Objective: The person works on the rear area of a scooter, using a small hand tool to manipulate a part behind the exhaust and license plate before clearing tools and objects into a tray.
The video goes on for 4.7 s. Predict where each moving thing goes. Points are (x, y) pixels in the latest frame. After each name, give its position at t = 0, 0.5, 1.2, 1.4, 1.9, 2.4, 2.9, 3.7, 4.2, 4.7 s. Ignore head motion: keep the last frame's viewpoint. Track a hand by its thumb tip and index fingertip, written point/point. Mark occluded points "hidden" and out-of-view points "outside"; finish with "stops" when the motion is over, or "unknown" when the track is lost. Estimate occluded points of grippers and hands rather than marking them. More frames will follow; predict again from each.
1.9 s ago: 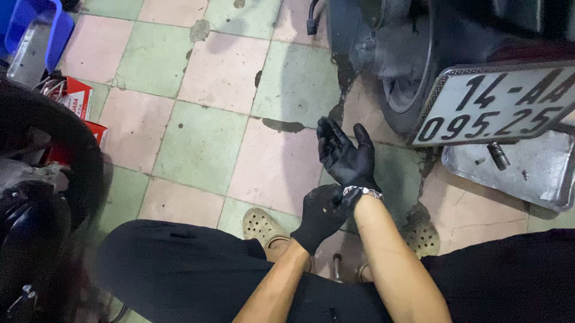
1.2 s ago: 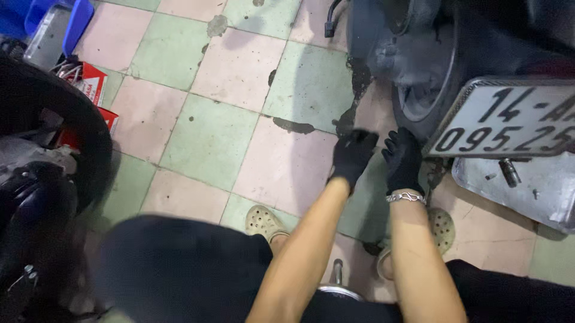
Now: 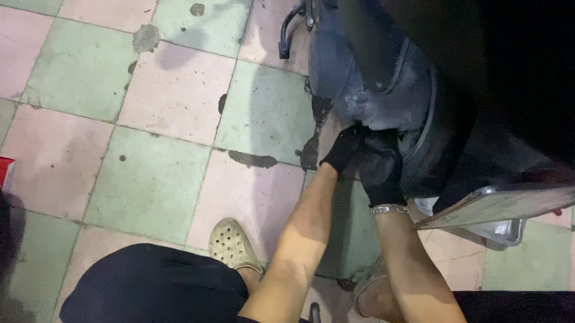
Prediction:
left hand: (360, 130)/(357, 124) (369, 136)/(365, 131) (367, 136)/(364, 127) (363, 143)/(366, 135) (366, 138)/(368, 129) (364, 135)/(362, 124) (351, 149)/(345, 136) (359, 142)/(360, 136) (358, 147)/(366, 136) (359, 137)/(357, 128)
right hand: (364, 150)/(365, 138) (366, 153)/(363, 141) (376, 154)/(372, 145) (378, 152)/(380, 138) (381, 153)/(380, 137) (388, 155)/(379, 142) (380, 154)/(371, 141) (379, 152)/(380, 135) stops

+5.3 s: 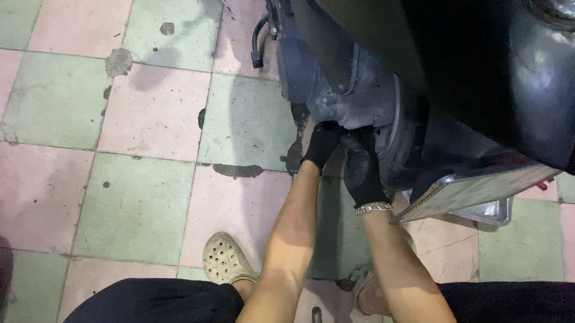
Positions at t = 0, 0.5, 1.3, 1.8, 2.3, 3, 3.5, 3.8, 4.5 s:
left hand: (341, 126)/(344, 120) (341, 136)/(346, 129) (335, 133)/(334, 126) (350, 133)/(344, 130) (352, 131)/(344, 120) (337, 129)/(335, 115) (342, 137)/(340, 134) (341, 135)/(336, 124) (344, 129)/(343, 124)
right hand: (354, 144)/(354, 129) (351, 147)/(355, 126) (356, 144)/(359, 124) (341, 158)/(341, 149) (339, 167)/(334, 173) (354, 127)/(340, 127) (346, 154)/(339, 146) (342, 153)/(337, 143) (365, 132)/(357, 128)

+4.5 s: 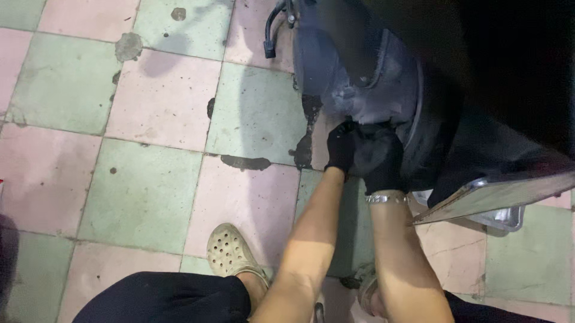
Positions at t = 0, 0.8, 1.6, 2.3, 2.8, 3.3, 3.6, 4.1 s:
left hand: (357, 127)/(356, 122) (360, 134)/(361, 126) (352, 126)/(350, 118) (355, 130)/(353, 118) (353, 136)/(354, 120) (348, 138)/(348, 125) (345, 138)/(346, 127) (349, 131)/(350, 126)
right hand: (380, 132)/(372, 127) (393, 122)/(391, 121) (379, 122)/(379, 119) (380, 122)/(372, 110) (379, 119)/(365, 103) (379, 122)/(363, 121) (379, 121)/(362, 110) (378, 122)/(362, 111)

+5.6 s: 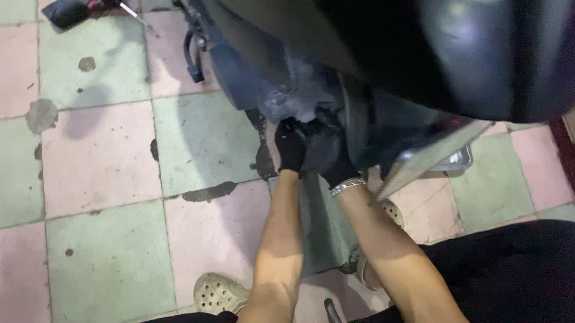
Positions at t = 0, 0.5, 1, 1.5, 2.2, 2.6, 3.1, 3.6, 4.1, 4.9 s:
black and red cordless driver: (76, 11) (76, 11) (76, 11) (76, 11) (76, 11) (76, 11) (76, 11) (168, 101) (269, 235) (277, 241)
long metal screwdriver bit: (137, 17) (137, 17) (137, 17) (137, 17) (137, 17) (137, 17) (150, 20) hidden hidden (264, 248)
left hand: (294, 127)/(294, 119) (287, 128)/(288, 122) (299, 129)/(302, 125) (300, 126)/(300, 116) (274, 130)/(271, 127) (219, 121)/(211, 118) (217, 125)/(209, 117) (217, 135)/(216, 139) (255, 217)/(250, 211) (263, 231)/(257, 215)
right hand: (324, 114)/(313, 109) (302, 168)/(303, 156) (299, 179)/(300, 166) (311, 172)/(308, 165) (289, 155)/(287, 152) (229, 109)/(231, 105) (182, 48)/(188, 51) (224, 175)/(225, 172) (263, 230)/(256, 203) (269, 242)/(258, 208)

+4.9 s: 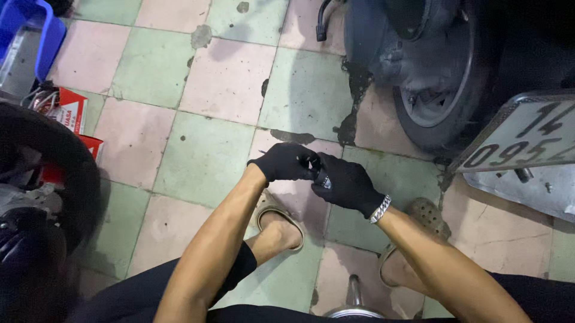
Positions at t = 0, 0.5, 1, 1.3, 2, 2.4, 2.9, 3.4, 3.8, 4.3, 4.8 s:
black and red cordless driver: (322, 179) (325, 175) (307, 164) stops
long metal screwdriver bit: (310, 164) (276, 143) (340, 120) (382, 105) (400, 107) (408, 83) (405, 84) (403, 85) (404, 90) (410, 106) (405, 105)
left hand: (314, 177)/(314, 165) (297, 166)/(297, 159) (341, 128)/(341, 124) (371, 127)/(371, 133) (401, 120)/(402, 127) (422, 103)/(423, 117) (417, 101)/(425, 89) (416, 98)/(408, 98) (416, 102)/(403, 101) (401, 108)/(406, 95) (400, 102)/(398, 103)
right hand: (315, 188)/(317, 157) (317, 182)/(322, 158) (339, 163)/(341, 161) (385, 125)/(370, 129) (411, 118)/(399, 122) (420, 126)/(407, 126) (419, 126)/(412, 119) (408, 138)/(399, 126) (408, 135)/(396, 127) (405, 135)/(396, 139) (405, 134)/(399, 135)

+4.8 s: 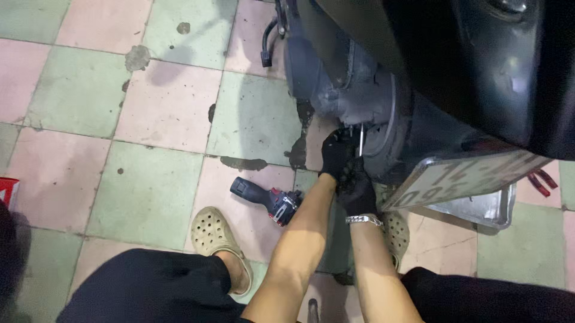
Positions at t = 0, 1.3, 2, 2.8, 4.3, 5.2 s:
left hand: (354, 131)/(351, 130) (358, 127)/(347, 115) (358, 130)/(352, 117) (348, 135)/(338, 122) (343, 137)/(345, 129) (344, 141)/(346, 132)

